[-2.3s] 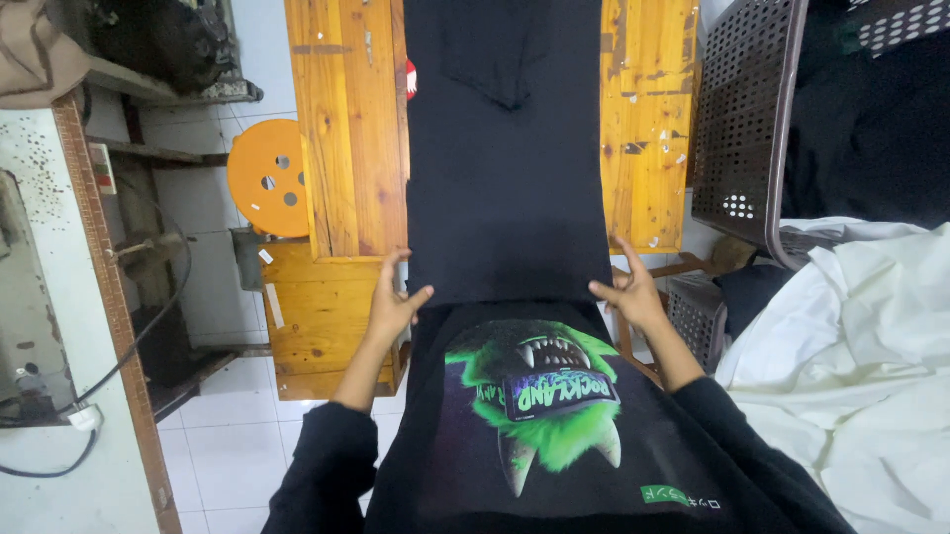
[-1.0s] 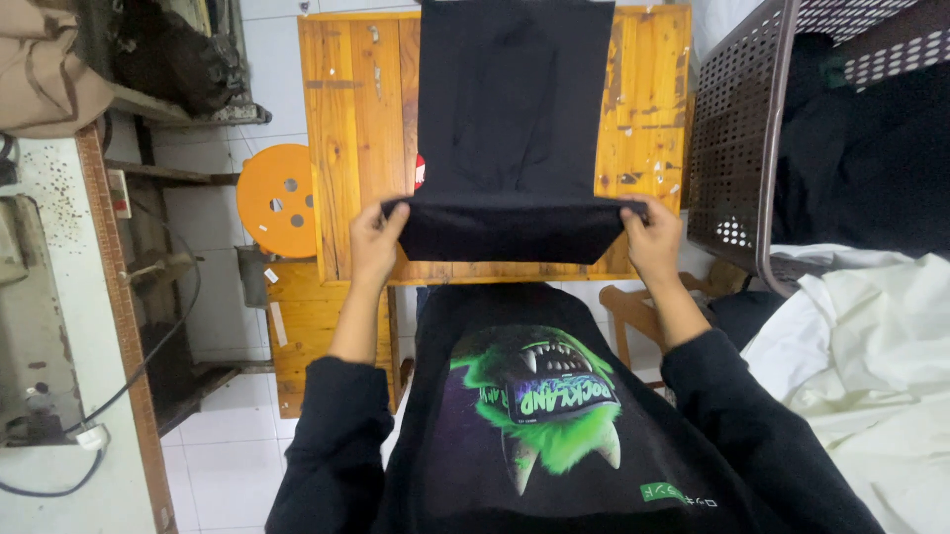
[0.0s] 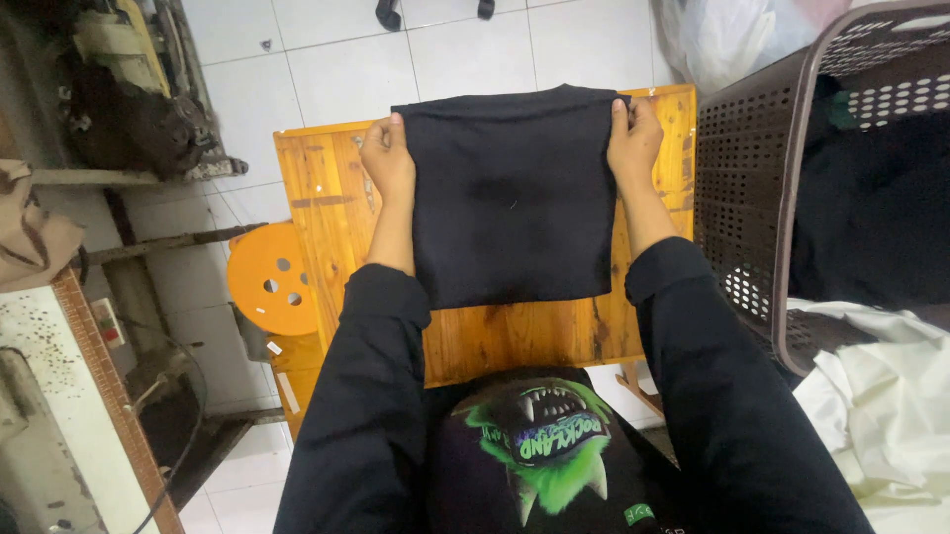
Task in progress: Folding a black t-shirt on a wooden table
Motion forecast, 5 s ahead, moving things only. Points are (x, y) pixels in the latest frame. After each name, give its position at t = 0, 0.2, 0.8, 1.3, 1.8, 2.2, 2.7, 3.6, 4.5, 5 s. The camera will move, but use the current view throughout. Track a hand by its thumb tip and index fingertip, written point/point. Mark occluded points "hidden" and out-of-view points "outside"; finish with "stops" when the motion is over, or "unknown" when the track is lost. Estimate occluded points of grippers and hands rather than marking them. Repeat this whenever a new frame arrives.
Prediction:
black t-shirt: (512, 200) (509, 197) (508, 187) (508, 187) (508, 232) (508, 235) (510, 240) (476, 252) (480, 260) (490, 246)
left hand: (391, 117)/(399, 122) (387, 111)/(395, 115) (472, 139)/(464, 101) (494, 217)/(480, 178) (424, 275)/(400, 263) (440, 291)/(414, 275) (437, 291)/(414, 275) (438, 315)/(429, 317) (439, 303)/(432, 301) (445, 295)/(443, 293)
right hand: (623, 102)/(619, 111) (614, 98)/(610, 104) (561, 111)/(575, 72) (510, 220)/(515, 179) (589, 250)/(611, 226) (525, 257)/(521, 248) (539, 234)/(537, 232) (397, 283)/(382, 290) (399, 292)/(389, 290) (406, 182)/(409, 173)

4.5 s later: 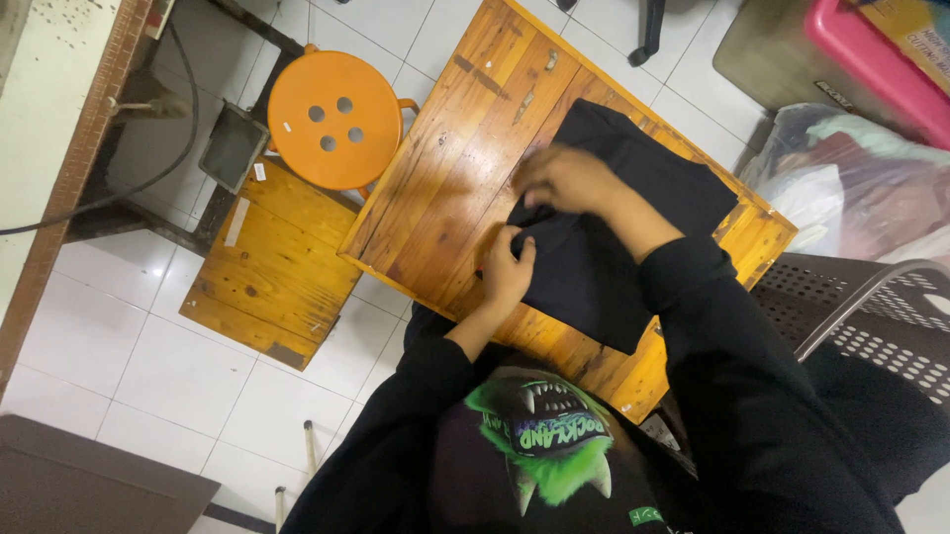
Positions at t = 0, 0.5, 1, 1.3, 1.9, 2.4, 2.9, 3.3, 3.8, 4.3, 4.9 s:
black t-shirt: (609, 230) (609, 227) (603, 220) (625, 221) (616, 243) (625, 262) (640, 264) (640, 264) (649, 264) (670, 253) (663, 257)
left hand: (531, 241)/(522, 234) (536, 238)/(529, 236) (530, 226)/(490, 192) (550, 267)/(554, 229) (555, 331)/(546, 280) (713, 209)/(720, 214) (738, 214)/(731, 206) (728, 207)/(726, 193) (736, 207)/(732, 189) (592, 185)/(613, 158) (549, 229)/(565, 201)
right hand: (522, 204)/(513, 195) (589, 122)/(595, 117) (595, 107)/(603, 98) (592, 144)/(601, 110) (661, 313)/(691, 301) (691, 288)/(706, 289) (702, 289)/(685, 296) (713, 284)/(700, 298) (716, 289)/(722, 293) (626, 323)/(659, 309) (663, 316)/(700, 297)

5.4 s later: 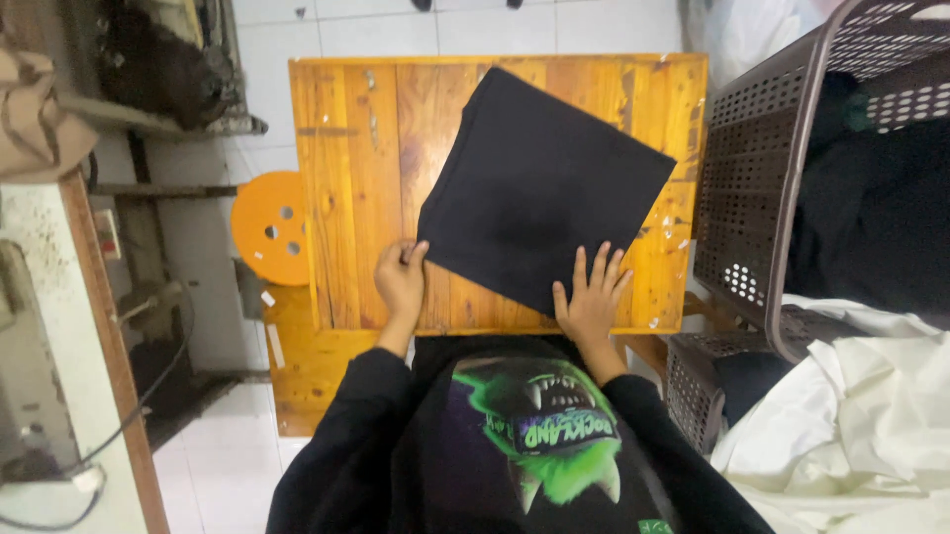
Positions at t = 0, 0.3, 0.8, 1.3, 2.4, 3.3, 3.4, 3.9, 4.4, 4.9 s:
black t-shirt: (537, 193) (533, 192) (537, 207) (544, 202) (514, 209) (507, 231) (500, 226) stops
left hand: (427, 246)/(415, 249) (422, 253)/(410, 249) (529, 115)/(524, 72) (509, 183)/(521, 139) (442, 303)/(415, 298) (410, 313)/(397, 290) (429, 329)/(423, 295) (425, 323)/(410, 285) (418, 321)/(400, 280) (415, 208)/(393, 167)
right hand: (556, 281)/(582, 248) (554, 291)/(576, 255) (618, 170)/(644, 142) (607, 216)/(642, 184) (592, 295)/(601, 293) (559, 313)/(582, 288) (493, 310)/(492, 283) (412, 292)/(397, 255) (391, 201)/(375, 175) (540, 179)/(559, 143)

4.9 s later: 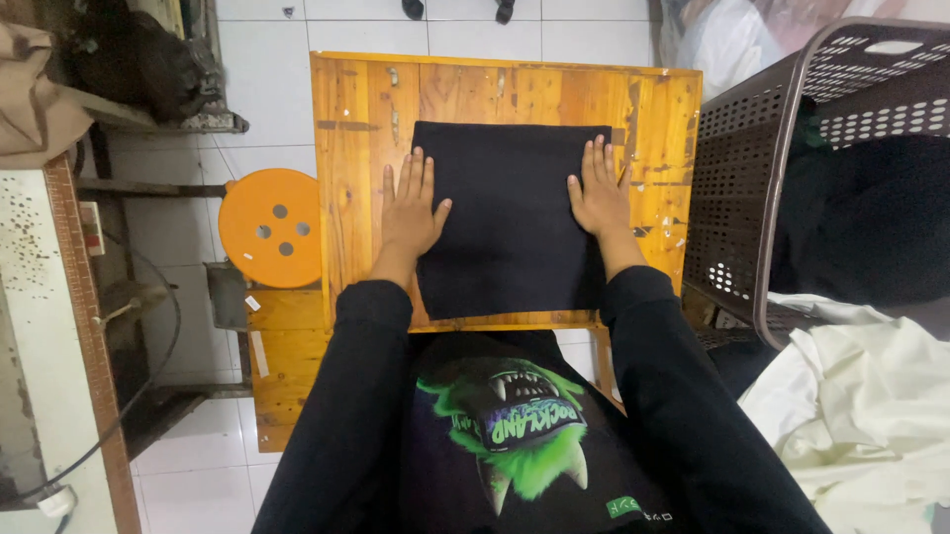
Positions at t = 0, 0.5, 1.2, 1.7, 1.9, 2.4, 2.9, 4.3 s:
black t-shirt: (511, 220) (511, 217) (521, 235) (523, 249) (527, 243) (543, 239) (522, 294) (493, 234)
left hand: (452, 201)/(430, 161) (436, 273)/(420, 267) (475, 296)/(448, 278) (391, 263)/(388, 231) (406, 239)/(432, 213) (417, 263)/(424, 254) (371, 269)/(366, 261) (416, 250)/(409, 244)
right hand: (571, 176)/(587, 144) (582, 280)/(605, 271) (513, 364)/(522, 305) (530, 350)/(510, 330) (539, 350)/(517, 332) (574, 319)/(567, 306) (671, 266)/(671, 259) (579, 241)/(583, 240)

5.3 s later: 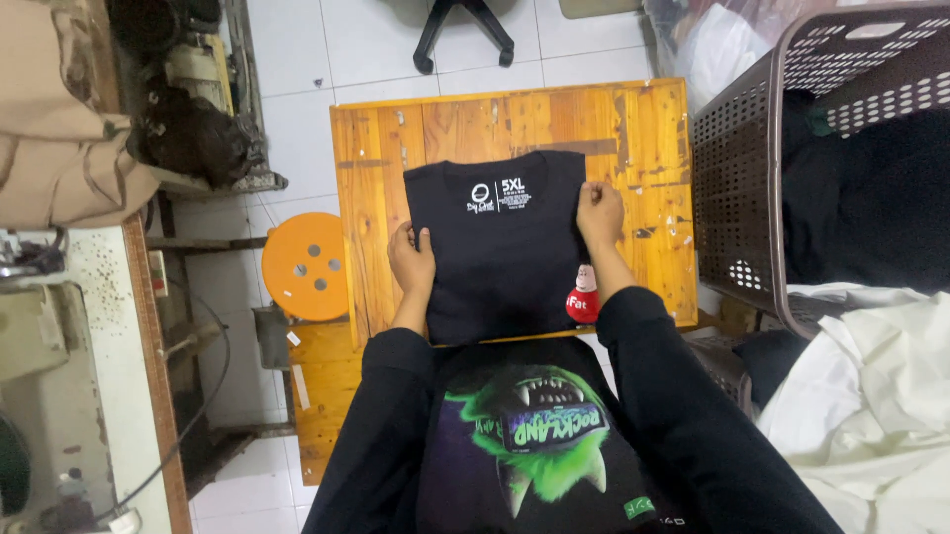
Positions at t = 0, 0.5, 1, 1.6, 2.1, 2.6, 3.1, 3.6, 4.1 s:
black t-shirt: (502, 246) (500, 237) (504, 240) (504, 240) (465, 262) (349, 377) (241, 415) (223, 327) (269, 291)
left hand: (423, 231)/(411, 225) (416, 187)/(412, 192) (433, 193)/(418, 167) (439, 208)/(427, 208) (382, 250)/(389, 243) (278, 417)/(273, 408) (193, 456)/(195, 452) (177, 345)/(177, 336) (213, 295)/(213, 292)
right hand: (586, 186)/(589, 190) (592, 160)/(594, 163) (572, 171)/(590, 141) (569, 199)/(576, 190) (518, 205)/(521, 189) (400, 313)/(396, 303) (312, 369)/(305, 361) (283, 316)/(302, 301) (341, 278)/(354, 272)

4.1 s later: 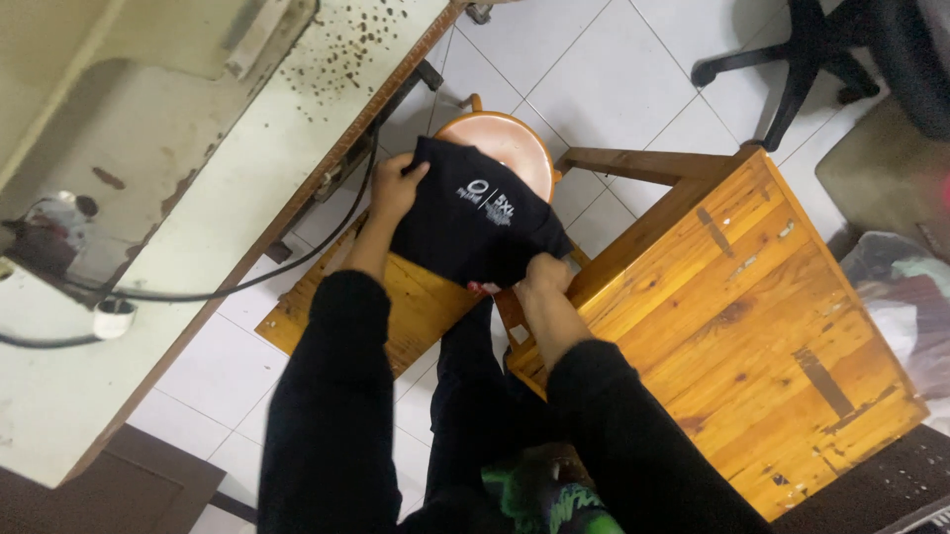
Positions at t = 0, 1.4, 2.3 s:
black t-shirt: (478, 215) (502, 151) (643, 300)
left hand: (427, 164)/(427, 158) (473, 74)/(464, 42) (654, 433)/(679, 394)
right hand: (541, 265)/(549, 264) (573, 182)/(590, 182) (734, 514)/(764, 490)

